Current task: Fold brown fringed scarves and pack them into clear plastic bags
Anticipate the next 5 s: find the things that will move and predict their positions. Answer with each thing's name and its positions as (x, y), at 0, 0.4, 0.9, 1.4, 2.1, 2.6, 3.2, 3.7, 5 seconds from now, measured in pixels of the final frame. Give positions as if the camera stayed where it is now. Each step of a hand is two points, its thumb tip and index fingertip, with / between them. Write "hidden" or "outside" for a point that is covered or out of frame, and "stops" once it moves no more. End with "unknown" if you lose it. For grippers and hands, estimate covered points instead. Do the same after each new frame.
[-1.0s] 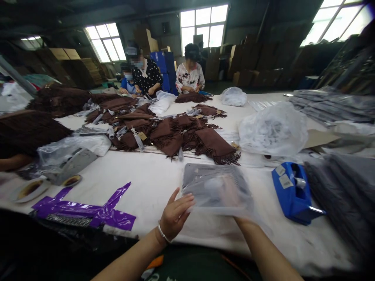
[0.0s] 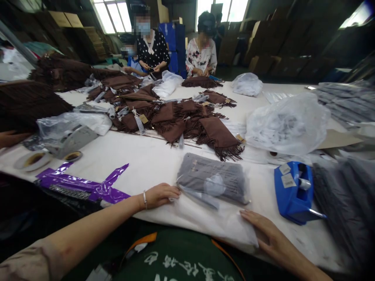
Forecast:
brown fringed scarf: (211, 179) (207, 180) (210, 186) (211, 188) (209, 184) (209, 183) (210, 188) (209, 188) (207, 189)
strip of clear tape: hidden hidden hidden hidden (315, 209) (321, 215) (320, 223) (210, 178) hidden
left hand: (171, 203)/(180, 199) (171, 186)/(172, 188) (173, 187)/(170, 188) (202, 190)/(199, 182) (207, 185)/(202, 185) (207, 185)/(201, 184) (205, 186)/(200, 184) (204, 186)/(200, 185) (183, 179)/(181, 179)
right hand: (257, 236)/(245, 218) (245, 230)/(242, 218) (242, 210)/(243, 215) (241, 210)/(243, 216) (334, 209)/(315, 204) (337, 222)/(331, 217) (298, 222)/(325, 217) (219, 189)/(213, 169) (186, 186)/(189, 180)

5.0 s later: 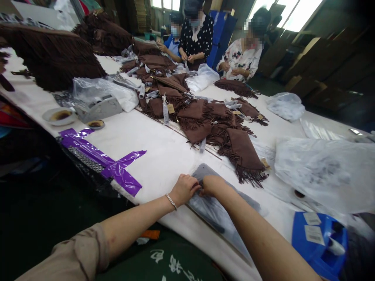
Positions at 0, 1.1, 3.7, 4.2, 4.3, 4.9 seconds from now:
brown fringed scarf: (221, 207) (231, 201) hidden hidden hidden hidden
clear plastic bag: (220, 210) (231, 202) hidden hidden hidden hidden
brown fringed scarf: (193, 109) (193, 109) (201, 105) (192, 64) (192, 83) (190, 186)
right hand: (201, 196)/(204, 190) (247, 222)/(243, 212) unknown

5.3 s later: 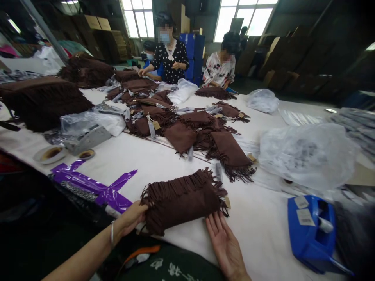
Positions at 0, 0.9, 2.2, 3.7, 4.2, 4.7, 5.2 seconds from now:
brown fringed scarf: (183, 201) (223, 203) (226, 184) (219, 216) (216, 212) (211, 212) (216, 217)
left hand: (154, 205)/(157, 201) (193, 216)/(200, 209) (189, 169)/(199, 168) unknown
right hand: (220, 219)/(217, 211) (213, 204)/(202, 191) (271, 198)/(255, 182) (187, 221)/(186, 203) (173, 197)/(174, 194) (172, 186)/(175, 187) (182, 230)/(178, 208)

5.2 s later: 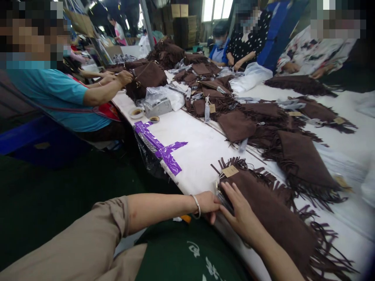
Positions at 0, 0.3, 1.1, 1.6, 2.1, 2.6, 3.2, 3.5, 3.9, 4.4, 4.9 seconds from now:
brown fringed scarf: (270, 215) (272, 218) (272, 215) (272, 220) (270, 214) (274, 222) (259, 212) (267, 216) (266, 220) (256, 207) (257, 218)
left hand: (221, 209)/(221, 216) (222, 177)/(218, 176) (231, 174)/(233, 171) (213, 176)/(216, 188) (222, 159)/(241, 167) (252, 199)/(253, 184) (267, 244)/(308, 254) (276, 249)/(316, 265) (278, 256)/(310, 270) outside (233, 159)/(229, 165)
right hand: (223, 205)/(224, 185) (228, 213)/(228, 195) (246, 194)/(243, 187) (239, 205)/(233, 183) (248, 216)/(236, 188) (234, 220)/(237, 201) outside/(279, 275) (343, 280)/(325, 257) outside/(374, 271) (289, 223)/(296, 209) (354, 277)/(332, 263)

